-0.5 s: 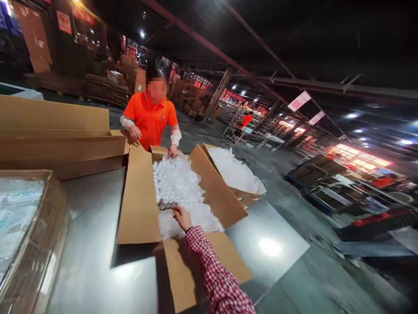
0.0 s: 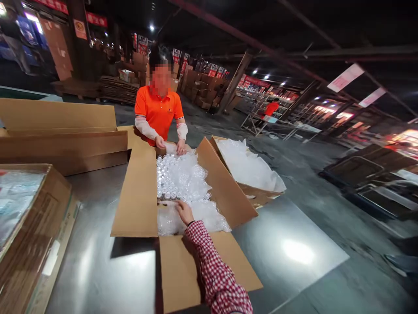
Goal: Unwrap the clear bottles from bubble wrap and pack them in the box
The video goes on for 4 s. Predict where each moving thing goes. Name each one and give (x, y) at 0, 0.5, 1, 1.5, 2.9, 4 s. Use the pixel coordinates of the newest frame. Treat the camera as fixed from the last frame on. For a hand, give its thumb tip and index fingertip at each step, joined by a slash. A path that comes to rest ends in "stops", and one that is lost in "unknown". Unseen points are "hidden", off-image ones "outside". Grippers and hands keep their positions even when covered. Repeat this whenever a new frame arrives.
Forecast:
clear bubble wrap pouch: hidden hidden (188, 227) (193, 263) (159, 277) outside
right hand: (177, 207)/(172, 202) (168, 221)/(169, 219) (201, 208)/(197, 208) (205, 237)/(199, 242) (191, 206)/(190, 203) (170, 300)/(156, 309)

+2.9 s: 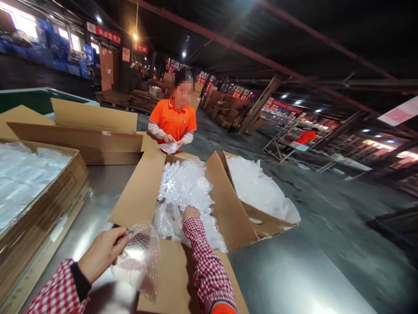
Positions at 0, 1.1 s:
clear bubble wrap pouch: (139, 257) (127, 297)
left hand: (134, 236)/(124, 250) (139, 242)/(132, 262)
right hand: (188, 213)/(188, 211) (142, 273)/(129, 277)

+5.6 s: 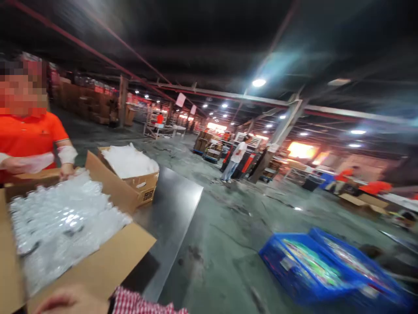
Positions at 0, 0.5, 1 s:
right hand: outside (80, 216)/(76, 214) (79, 215)/(77, 211)

